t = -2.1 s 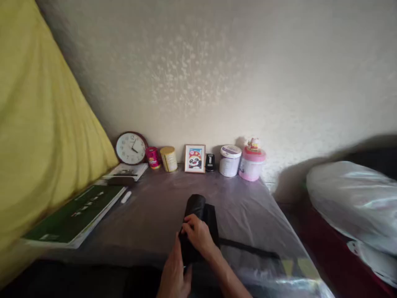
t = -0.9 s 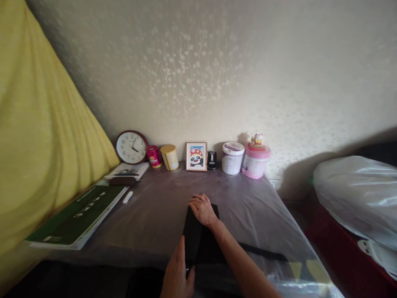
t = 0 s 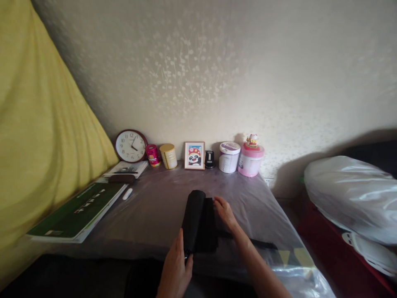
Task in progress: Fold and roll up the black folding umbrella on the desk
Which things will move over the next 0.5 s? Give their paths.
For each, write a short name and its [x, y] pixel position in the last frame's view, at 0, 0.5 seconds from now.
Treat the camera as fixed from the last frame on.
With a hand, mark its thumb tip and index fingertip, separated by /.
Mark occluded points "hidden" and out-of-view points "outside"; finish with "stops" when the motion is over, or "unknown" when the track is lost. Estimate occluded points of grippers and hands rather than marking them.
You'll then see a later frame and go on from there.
right hand: [215, 201]/[211, 198] [208, 210]/[202, 206]

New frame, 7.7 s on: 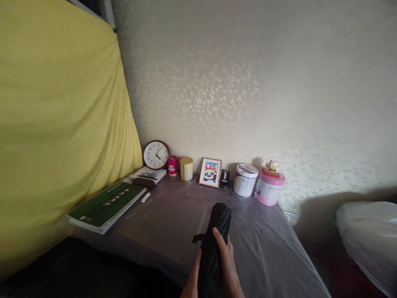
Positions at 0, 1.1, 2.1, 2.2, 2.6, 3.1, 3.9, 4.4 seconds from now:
black folding umbrella: [215, 244] [209, 243] [208, 243] [207, 243] [206, 246] [206, 247] [208, 247] [195, 242]
right hand: [216, 229]/[214, 227] [212, 238]/[218, 230] [209, 240]/[208, 243] [206, 238]/[205, 240] [204, 233]/[204, 234] [213, 229]/[210, 227] [232, 243]/[230, 240] [233, 247]/[232, 244]

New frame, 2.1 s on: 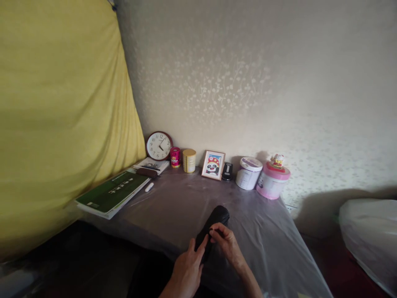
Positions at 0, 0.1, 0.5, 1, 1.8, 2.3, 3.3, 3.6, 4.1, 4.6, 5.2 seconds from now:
black folding umbrella: [210, 232] [209, 232] [208, 234] [208, 236] [210, 235] [198, 230] [193, 222] [200, 221] [195, 213] [201, 217] [214, 230]
left hand: [195, 264]/[206, 237] [195, 265]/[206, 237] [195, 271]/[198, 236] [188, 277]/[194, 241] [187, 274]/[197, 240] [173, 251]/[180, 227] [175, 253]/[181, 238] [175, 252]/[177, 224] [171, 247]/[170, 244] [187, 246]/[186, 241] [189, 254]/[196, 226]
right hand: [211, 229]/[210, 232] [208, 227]/[207, 229] [207, 222]/[206, 224] [215, 219]/[213, 217] [234, 233]/[232, 230] [234, 236]/[233, 234] [237, 240]/[234, 237] [239, 241]/[234, 238] unknown

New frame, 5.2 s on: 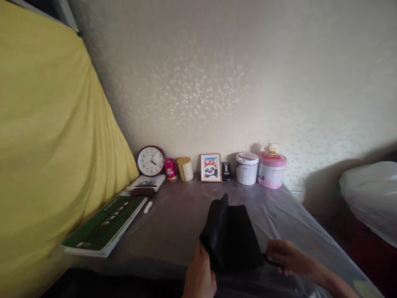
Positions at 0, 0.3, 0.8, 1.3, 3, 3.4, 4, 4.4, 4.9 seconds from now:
left hand: [206, 272]/[207, 237] [207, 275]/[207, 235] [211, 282]/[209, 238] [216, 295]/[215, 253] [214, 291]/[213, 242] [214, 292]/[213, 243] [214, 285]/[211, 250] [219, 285]/[218, 245] [216, 291]/[215, 243]
right hand: [266, 257]/[272, 262] [265, 226]/[263, 233] [224, 211]/[226, 208] [210, 218]/[209, 213] [253, 221]/[253, 222] unknown

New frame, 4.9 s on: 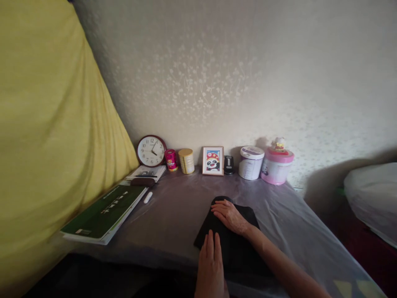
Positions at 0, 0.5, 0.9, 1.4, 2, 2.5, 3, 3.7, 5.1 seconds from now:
left hand: [217, 284]/[216, 236] [216, 284]/[215, 236] [215, 282]/[214, 236] [215, 283]/[214, 236] [213, 274]/[210, 243] [218, 275]/[219, 238] [213, 279]/[213, 235] [212, 278]/[211, 234] [211, 276]/[211, 233]
right hand: [215, 213]/[209, 213] [227, 194]/[224, 198] [257, 214]/[254, 216] [239, 213]/[237, 213] [213, 212]/[211, 209] [210, 226]/[204, 227] [209, 210]/[205, 212] [209, 210]/[206, 212] [230, 201]/[229, 207]

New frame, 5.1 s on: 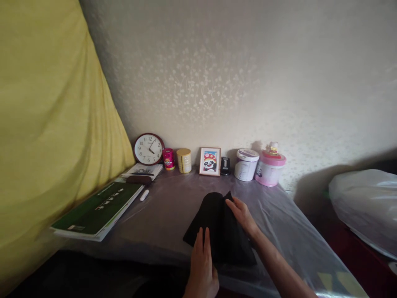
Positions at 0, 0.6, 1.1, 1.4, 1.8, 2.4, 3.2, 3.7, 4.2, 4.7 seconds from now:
black folding umbrella: [217, 228] [215, 232] [213, 227] [212, 225] [213, 226] [214, 225] [225, 220] [228, 228] stops
left hand: [207, 271]/[207, 230] [205, 266]/[204, 240] [211, 267]/[213, 236] [204, 268]/[209, 232] [202, 265]/[208, 231] [198, 269]/[205, 226] [203, 253]/[202, 223] [208, 262]/[205, 233] [215, 264]/[208, 225] [212, 266]/[204, 228]
right hand: [227, 200]/[226, 205] [205, 205]/[204, 202] [200, 215]/[195, 216] [204, 218]/[199, 220] [208, 196]/[204, 197] [229, 216]/[222, 216] [247, 222]/[239, 220] unknown

